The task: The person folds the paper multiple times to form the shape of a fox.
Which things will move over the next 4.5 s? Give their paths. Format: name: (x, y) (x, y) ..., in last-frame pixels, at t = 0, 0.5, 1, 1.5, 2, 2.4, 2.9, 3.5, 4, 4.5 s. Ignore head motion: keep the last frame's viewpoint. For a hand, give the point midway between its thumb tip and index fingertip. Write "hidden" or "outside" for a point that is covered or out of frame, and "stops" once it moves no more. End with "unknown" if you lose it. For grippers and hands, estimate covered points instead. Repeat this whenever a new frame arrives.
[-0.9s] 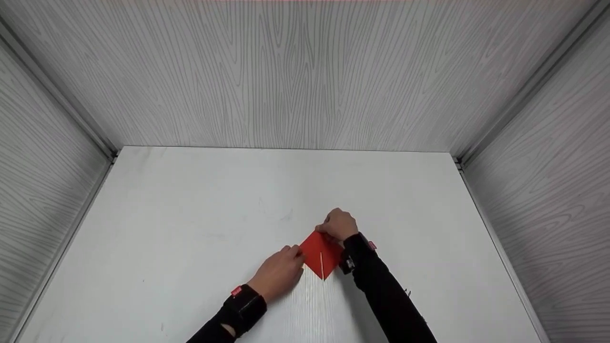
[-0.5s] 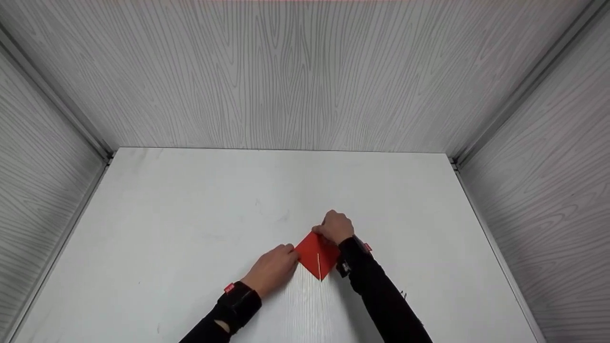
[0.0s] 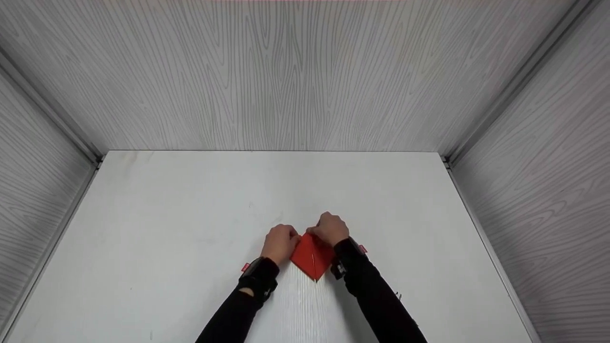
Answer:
left hand: (294, 233) (296, 231) (292, 236) (279, 246) (276, 249) (276, 250) (280, 248) stops

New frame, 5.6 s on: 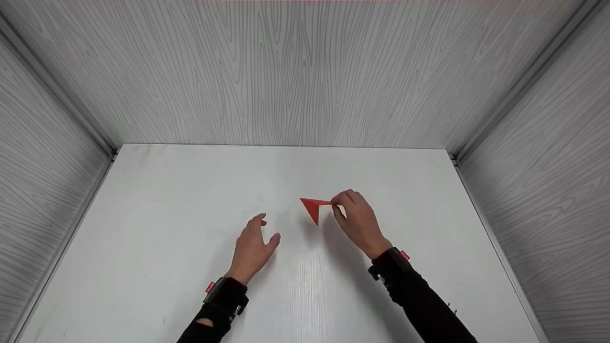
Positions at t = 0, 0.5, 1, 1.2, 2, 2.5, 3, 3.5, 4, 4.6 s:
red folded paper: (314, 208) (315, 225) (317, 237) stops
left hand: (267, 220) (272, 224) (273, 227) (273, 227) (292, 232) (306, 238) (306, 240) (309, 245) (309, 245) (298, 240)
right hand: (330, 201) (323, 225) (324, 244) (324, 245) (323, 240) stops

